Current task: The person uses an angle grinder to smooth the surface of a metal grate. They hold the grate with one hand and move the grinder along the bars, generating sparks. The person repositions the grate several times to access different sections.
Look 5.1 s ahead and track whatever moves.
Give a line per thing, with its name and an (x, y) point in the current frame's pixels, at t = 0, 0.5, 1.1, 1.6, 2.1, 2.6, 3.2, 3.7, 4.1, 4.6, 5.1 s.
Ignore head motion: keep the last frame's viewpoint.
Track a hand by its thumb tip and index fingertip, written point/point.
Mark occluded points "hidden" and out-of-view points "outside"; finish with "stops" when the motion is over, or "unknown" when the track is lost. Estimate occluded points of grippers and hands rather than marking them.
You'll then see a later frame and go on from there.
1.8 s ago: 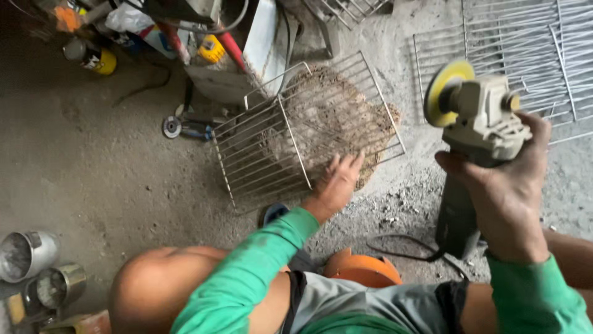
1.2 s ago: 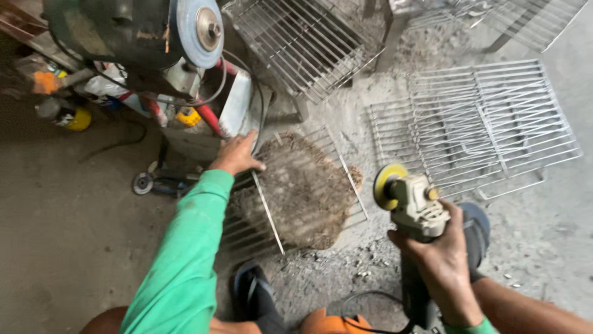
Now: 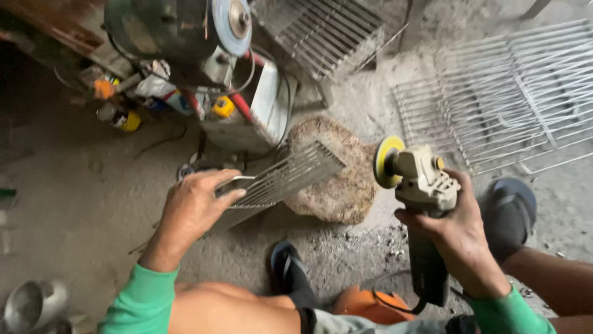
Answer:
angle grinder with yellow disc: (426, 199) (393, 181) (389, 184) (389, 190) (377, 174) (381, 168) (381, 177) (384, 172) (393, 171) (393, 181) (396, 209)
metal wire grate with handle: (250, 197) (275, 182) (276, 177) (278, 178) (286, 203) (284, 204) (284, 204) (290, 198) (289, 200) (272, 180) (267, 168)
left hand: (244, 190)/(241, 164) (254, 187)/(254, 178) (251, 188)/(256, 180) (245, 186)/(255, 173) (258, 195)/(257, 185) (260, 194)/(257, 189) (256, 189)/(253, 182) (260, 189)/(257, 181) (262, 195)/(259, 187) (240, 192)/(252, 183) (245, 191)/(254, 179)
right hand: (403, 216)/(436, 174) (374, 199)/(399, 155) (374, 209)/(391, 165) (374, 211)/(391, 166) (364, 196)/(402, 153) (365, 184)/(402, 143) (364, 196)/(398, 157) (371, 192)/(399, 154) (378, 190)/(403, 153) (376, 203)/(389, 164) (381, 233)/(383, 183)

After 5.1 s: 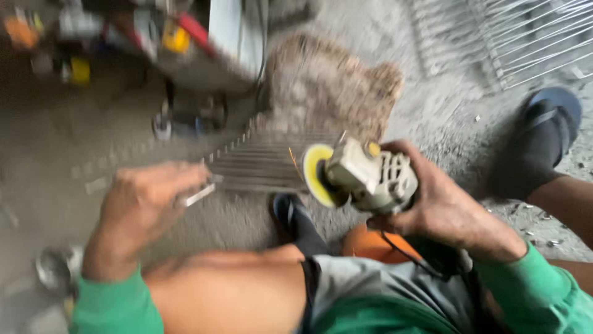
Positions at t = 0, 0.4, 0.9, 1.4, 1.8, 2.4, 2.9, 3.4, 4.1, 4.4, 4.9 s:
angle grinder with yellow disc: (385, 186) (387, 192) (397, 206) (407, 204) (401, 201) (372, 207) (364, 198) (349, 216) (371, 224) (368, 217) (360, 225)
metal wire grate with handle: (218, 162) (210, 169) (199, 168) (194, 184) (192, 184) (209, 172) (214, 165) (215, 164) (225, 161) (222, 159) (226, 159)
left hand: (197, 197)/(204, 182) (193, 207)/(201, 195) (192, 215)/(202, 200) (238, 253)/(211, 209) (238, 249)/(214, 211) (243, 243)/(224, 208) (217, 218)/(224, 204) (216, 226)/(224, 207) (222, 220)/(227, 207) (220, 223)/(224, 208) (219, 218)/(225, 206)
right hand: (368, 220)/(367, 151) (382, 236)/(377, 173) (395, 249)/(383, 179) (404, 234)/(394, 161) (410, 242)/(393, 165) (381, 242)/(366, 187) (373, 232)/(359, 185) (362, 238)/(344, 185) (386, 249)/(372, 193) (376, 251)/(362, 187) (369, 252)/(354, 195)

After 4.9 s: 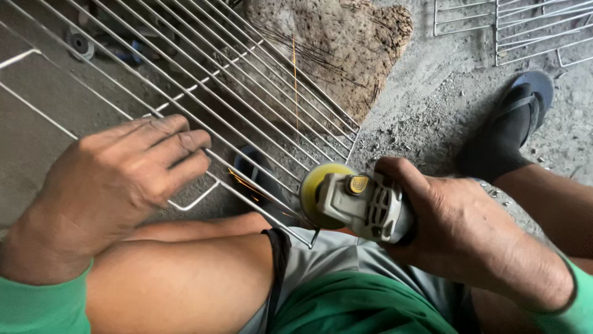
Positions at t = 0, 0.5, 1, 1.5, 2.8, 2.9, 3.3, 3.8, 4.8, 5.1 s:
angle grinder with yellow disc: (375, 208) (370, 201) (383, 203) (384, 191) (380, 187) (380, 188) (380, 190) (385, 202) (381, 186) (414, 151)
metal wire grate with handle: (204, 82) (202, 86) (213, 84) (211, 79) (210, 83) (211, 85) (210, 85) (204, 84) (210, 116) (228, 105)
left hand: (179, 172)/(191, 155) (185, 170)/(199, 158) (186, 178)/(195, 166) (187, 183)/(186, 166) (188, 168)/(193, 158) (189, 168)/(195, 157) (190, 175)/(193, 159) (194, 178)/(187, 162) (203, 196)/(202, 178) (197, 175)/(202, 164)
right hand: (381, 242)/(375, 171) (377, 239)/(371, 167) (393, 188)/(383, 160) (392, 217)/(394, 165) (373, 199)/(344, 151) (374, 195)/(346, 150) (388, 201)/(379, 165) (398, 238)/(391, 172) (387, 219)/(396, 157) (402, 178)/(426, 128)

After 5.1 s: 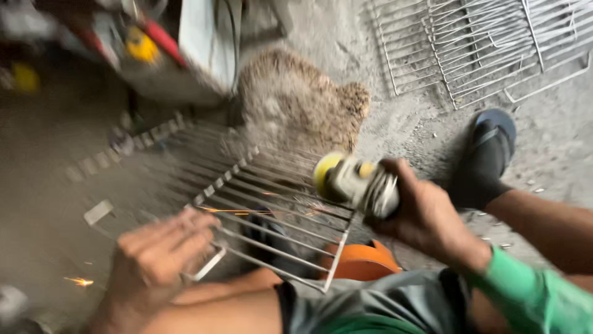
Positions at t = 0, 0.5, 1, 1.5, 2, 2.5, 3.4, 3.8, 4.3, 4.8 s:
angle grinder with yellow disc: (371, 190) (466, 155) (413, 159) (395, 173) (395, 143) (369, 143) (341, 154) (348, 182) (356, 170) (351, 171)
metal wire grate with handle: (221, 183) (260, 179) (249, 178) (246, 187) (253, 198) (259, 202) (263, 198) stops
left hand: (203, 237)/(207, 228) (197, 227)/(198, 214) (201, 210)/(200, 197) (200, 214)/(202, 203) (203, 198)/(206, 200) (208, 200)/(212, 201) (219, 197)/(215, 196) (212, 195)/(213, 198) (215, 200)/(212, 202) (219, 200)/(214, 202)
right hand: (364, 213)/(378, 170) (424, 200)/(475, 127) (387, 198)/(413, 131) (376, 204)/(392, 130) (372, 160)/(402, 128) (359, 175)/(381, 126) (344, 188)/(364, 123) (351, 198)/(363, 156) (360, 191)/(372, 142) (358, 191)/(370, 140)

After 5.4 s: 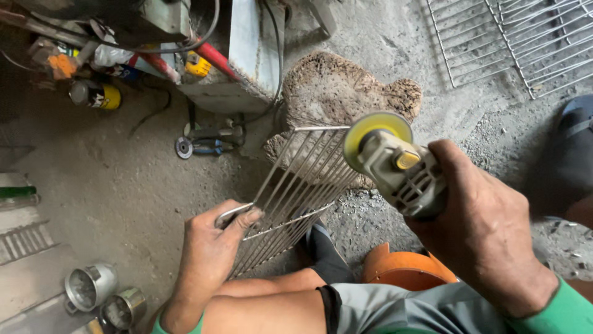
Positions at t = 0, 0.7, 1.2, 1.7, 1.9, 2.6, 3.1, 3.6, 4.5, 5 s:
angle grinder with yellow disc: (410, 181) (390, 172) (420, 152) (422, 144) (375, 136) (413, 145) (448, 117) (402, 230) (366, 205) (380, 209)
metal wire grate with handle: (289, 209) (284, 216) (291, 216) (281, 225) (278, 211) (279, 207) (233, 171) (241, 157) (240, 172) (243, 168)
left hand: (257, 214)/(252, 216) (256, 216)/(248, 220) (260, 221)/(255, 216) (240, 215)/(242, 214) (233, 212)/(233, 211) (228, 192)/(232, 194) (229, 221)/(241, 192) (250, 223)/(260, 210) (248, 241)/(266, 228) (249, 242)/(262, 224)
right hand: (406, 206)/(428, 153) (370, 201)/(417, 119) (384, 185)/(417, 116) (397, 153)/(429, 116) (366, 179)/(394, 125) (395, 166)/(430, 128) (419, 135)/(463, 85) (405, 203)/(406, 179) (376, 219)/(364, 178) (387, 228)/(377, 178)

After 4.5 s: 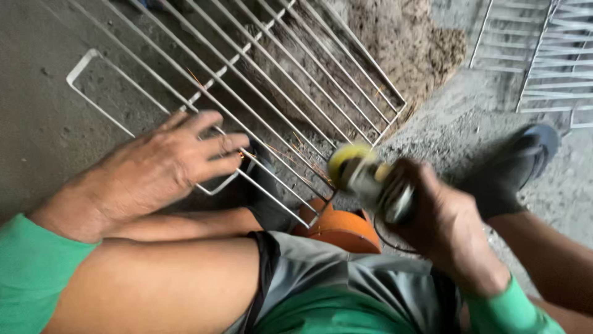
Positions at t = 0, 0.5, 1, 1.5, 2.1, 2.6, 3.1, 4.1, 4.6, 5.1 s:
angle grinder with yellow disc: (382, 190) (389, 200) (424, 156) (401, 199) (386, 193) (448, 132) (440, 135) (445, 154) (389, 208) (542, 195)
metal wire grate with handle: (232, 65) (238, 61) (231, 68) (222, 78) (225, 52) (251, 73) (255, 79) (267, 78) (279, 62) (286, 46)
left hand: (202, 173)/(236, 164) (202, 174)/(231, 156) (203, 171)/(233, 151) (212, 168)/(234, 154) (216, 159)/(241, 143) (234, 170)/(250, 164) (232, 173)/(253, 166) (259, 173)/(278, 164) (269, 159)/(288, 150) (228, 134)/(273, 110)
right hand: (381, 210)/(401, 160) (383, 221)/(406, 165) (406, 181)/(441, 133) (393, 228)/(414, 177) (391, 218)/(406, 166) (459, 156)/(449, 131) (418, 162)/(458, 121) (429, 172)/(455, 138) (389, 225)/(405, 181) (592, 192)/(564, 149)

